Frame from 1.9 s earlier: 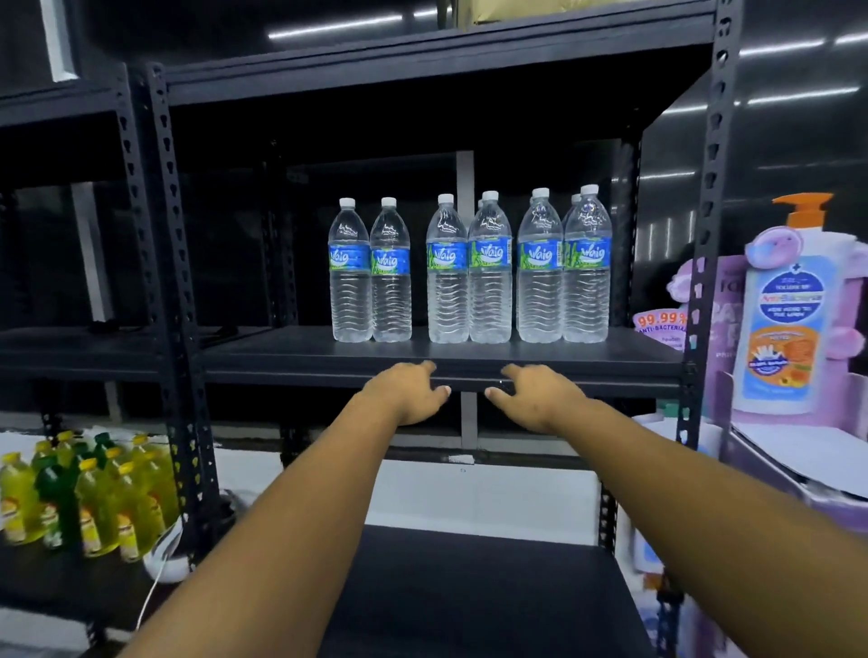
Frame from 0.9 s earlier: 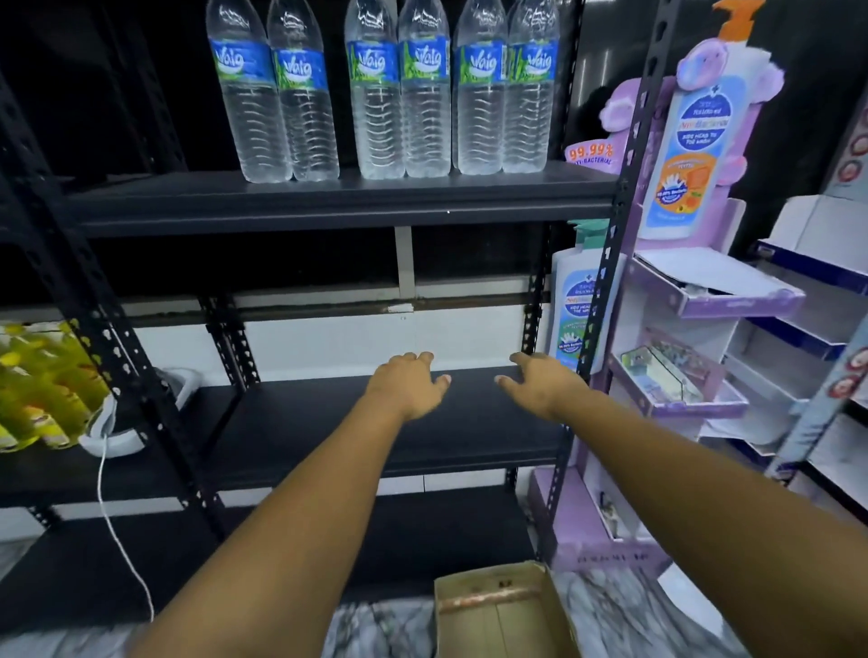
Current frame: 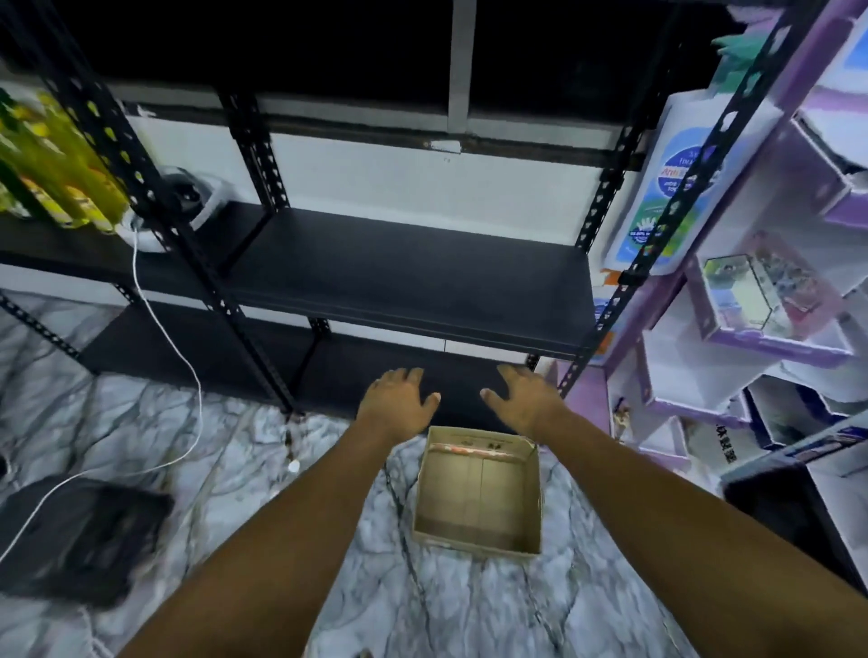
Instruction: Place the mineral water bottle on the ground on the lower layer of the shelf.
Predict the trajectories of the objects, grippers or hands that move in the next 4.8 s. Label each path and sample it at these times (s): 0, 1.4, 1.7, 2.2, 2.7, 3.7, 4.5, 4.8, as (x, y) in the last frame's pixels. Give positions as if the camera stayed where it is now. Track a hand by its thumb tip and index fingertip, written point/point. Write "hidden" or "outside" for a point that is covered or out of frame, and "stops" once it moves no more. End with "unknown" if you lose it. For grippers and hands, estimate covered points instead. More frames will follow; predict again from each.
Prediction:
clear water bottle with blue label: hidden hidden (285, 620) (287, 621) (294, 617) (303, 622) (303, 615) (309, 620)
clear water bottle with blue label: hidden hidden (319, 609) (318, 610) (322, 598) (328, 598) (330, 594) (337, 597)
left hand: (435, 393)/(415, 367) (310, 588)/(286, 587) (297, 622)/(264, 614) (299, 612)/(268, 604) (301, 609)/(277, 601) (314, 611)/(279, 603) (312, 604)/(280, 596) (316, 604)/(288, 593)
right hand: (483, 388)/(503, 363) (327, 578)/(324, 549) (315, 626)/(309, 593) (307, 623)/(309, 589) (313, 609)/(312, 582) (315, 607)/(319, 564) (317, 593)/(322, 558) (321, 595)/(326, 559)

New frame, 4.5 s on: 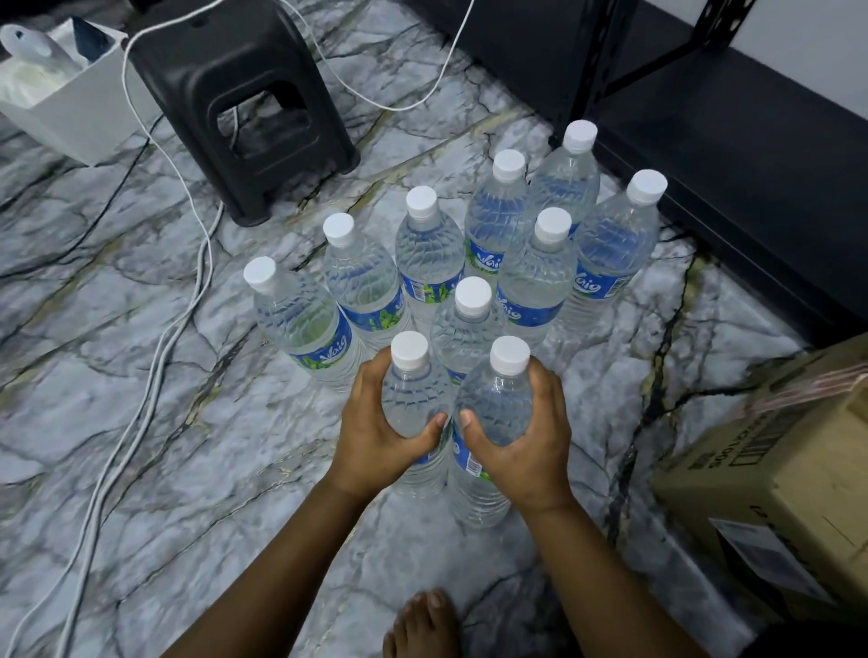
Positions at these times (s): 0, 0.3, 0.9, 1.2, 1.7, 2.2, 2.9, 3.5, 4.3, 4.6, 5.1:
clear water bottle with blue label: (416, 418) (422, 439) (439, 481) (446, 473) (499, 433) hidden hidden hidden hidden hidden hidden
clear water bottle with blue label: (491, 431) (501, 451) (527, 475) (537, 469) (659, 460) hidden hidden hidden hidden hidden hidden
left hand: (444, 416)/(401, 344) (453, 424)/(419, 349) (472, 446)/(442, 366) (482, 437)/(451, 352) (558, 399)/(520, 252) unknown
right hand: (468, 405)/(521, 351) (474, 416)/(526, 360) (497, 431)/(546, 368) (507, 421)/(556, 356) (602, 375)/(685, 282) unknown

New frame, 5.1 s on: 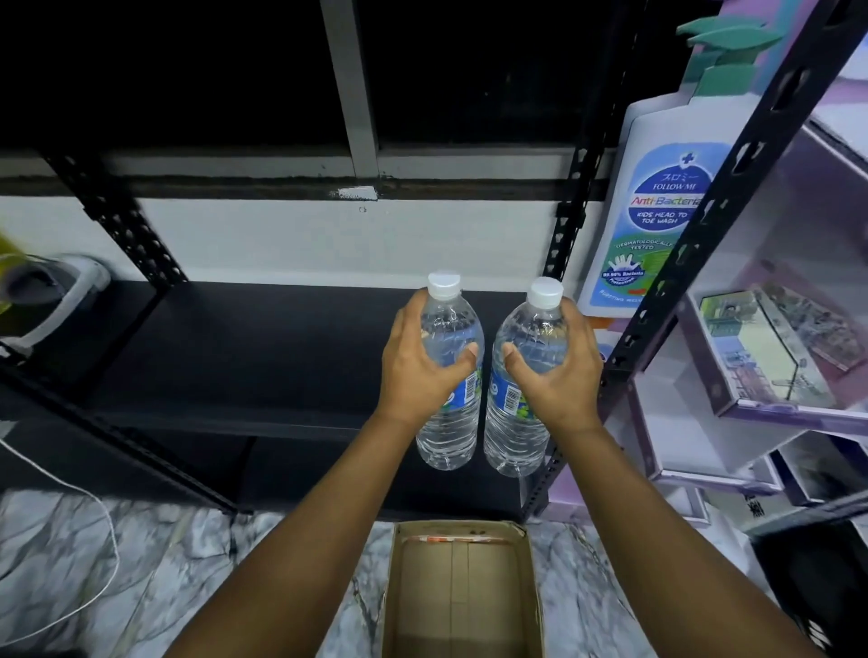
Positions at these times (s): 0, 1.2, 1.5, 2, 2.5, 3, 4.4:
clear water bottle with blue label: (449, 376) (454, 380) (452, 381) (446, 388) (442, 396) (456, 357) (462, 273)
clear water bottle with blue label: (525, 380) (513, 377) (511, 379) (505, 388) (502, 391) (513, 361) (506, 277)
left hand: (472, 349)/(432, 293) (482, 336)/(442, 286) (480, 334)/(438, 284) (485, 346)/(439, 289) (483, 381)/(417, 323) (482, 360)/(426, 308) (483, 277)/(439, 231)
right hand: (508, 345)/(548, 300) (498, 323)/(541, 280) (496, 323)/(544, 297) (493, 332)/(547, 295) (485, 364)/(555, 324) (492, 356)/(559, 323) (486, 276)/(543, 246)

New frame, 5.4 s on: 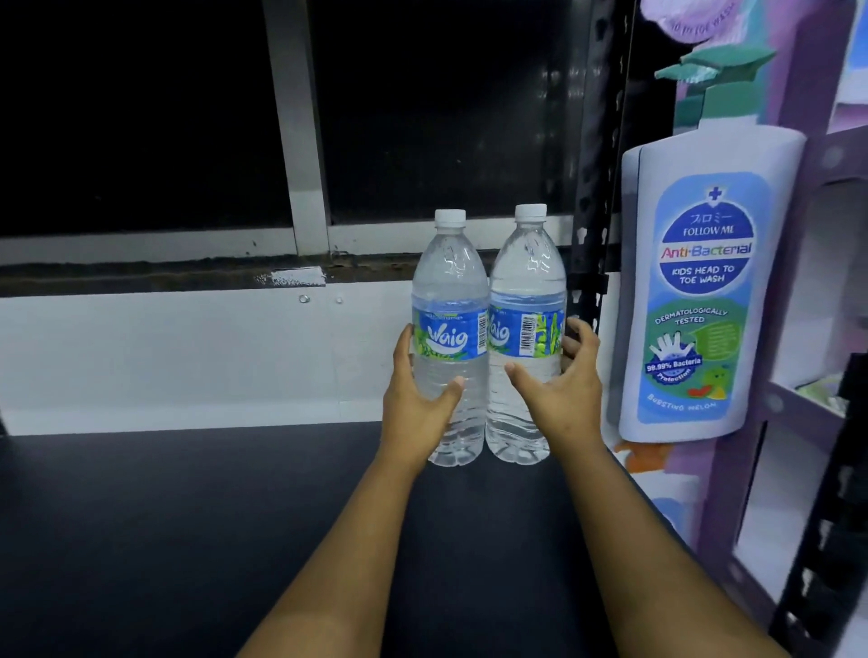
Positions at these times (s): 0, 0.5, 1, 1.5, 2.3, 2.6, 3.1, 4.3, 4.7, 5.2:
left hand: (457, 380)/(414, 327) (460, 384)/(406, 327) (461, 384)/(404, 330) (459, 384)/(406, 330) (457, 436)/(423, 371) (460, 477)/(431, 431) (457, 558)/(424, 490) unknown
right hand: (509, 363)/(561, 317) (514, 369)/(557, 324) (513, 369)/(548, 323) (510, 373)/(550, 324) (513, 414)/(542, 367) (511, 479)/(532, 434) (524, 557)/(552, 496) unknown

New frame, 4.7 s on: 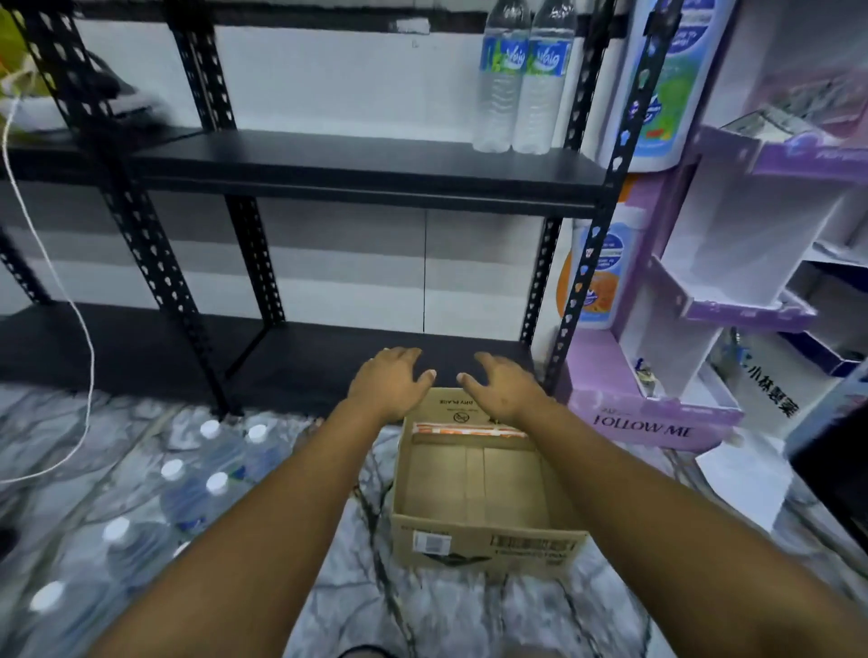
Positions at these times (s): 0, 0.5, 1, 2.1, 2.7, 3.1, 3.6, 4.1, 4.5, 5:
clear water bottle with blue label: hidden outside outside outside outside (85, 639) (120, 626) (112, 624) (119, 631) (128, 632)
clear water bottle with blue label: hidden (193, 572) (193, 572) (187, 577) (182, 588) (170, 600) (188, 585) (189, 597) (190, 601) (203, 611)
left hand: (432, 369)/(414, 344) (347, 445)/(327, 434) (265, 543)/(245, 537) outside outside (140, 641)/(98, 622) (173, 645)/(127, 609) (163, 641)/(113, 605) (163, 646)/(117, 618) (172, 640)/(132, 609)
right hand: (460, 374)/(478, 353) (369, 451)/(385, 428) (283, 536)/(298, 500) (152, 603)/(201, 546) (174, 607)/(179, 556) (158, 628)/(171, 564) (174, 622)/(190, 547) (173, 633)/(192, 559) (177, 632)/(195, 566) (186, 640)/(201, 564)

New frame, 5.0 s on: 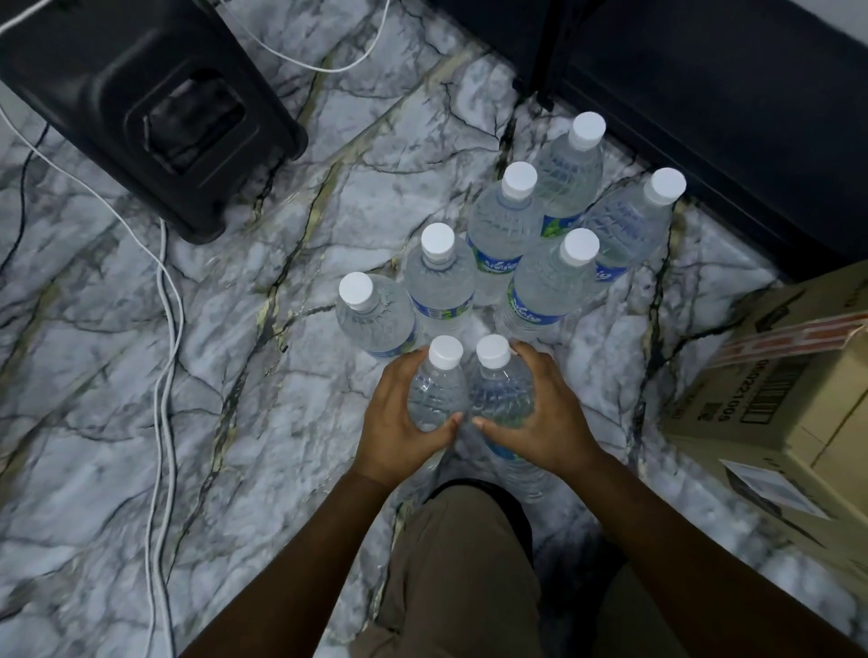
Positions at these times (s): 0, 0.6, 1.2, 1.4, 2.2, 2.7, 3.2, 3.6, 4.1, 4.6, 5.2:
clear water bottle with blue label: (437, 400) (445, 420) (471, 434) (482, 444) outside hidden hidden hidden hidden hidden hidden
clear water bottle with blue label: (505, 410) (530, 414) (588, 438) (609, 446) outside outside hidden hidden hidden hidden hidden
left hand: (460, 410)/(426, 344) (472, 408)/(445, 340) (500, 402)/(471, 313) (510, 404)/(479, 309) outside outside outside unknown
right hand: (474, 421)/(506, 338) (493, 403)/(524, 333) (539, 401)/(581, 323) (554, 401)/(600, 319) outside outside outside unknown

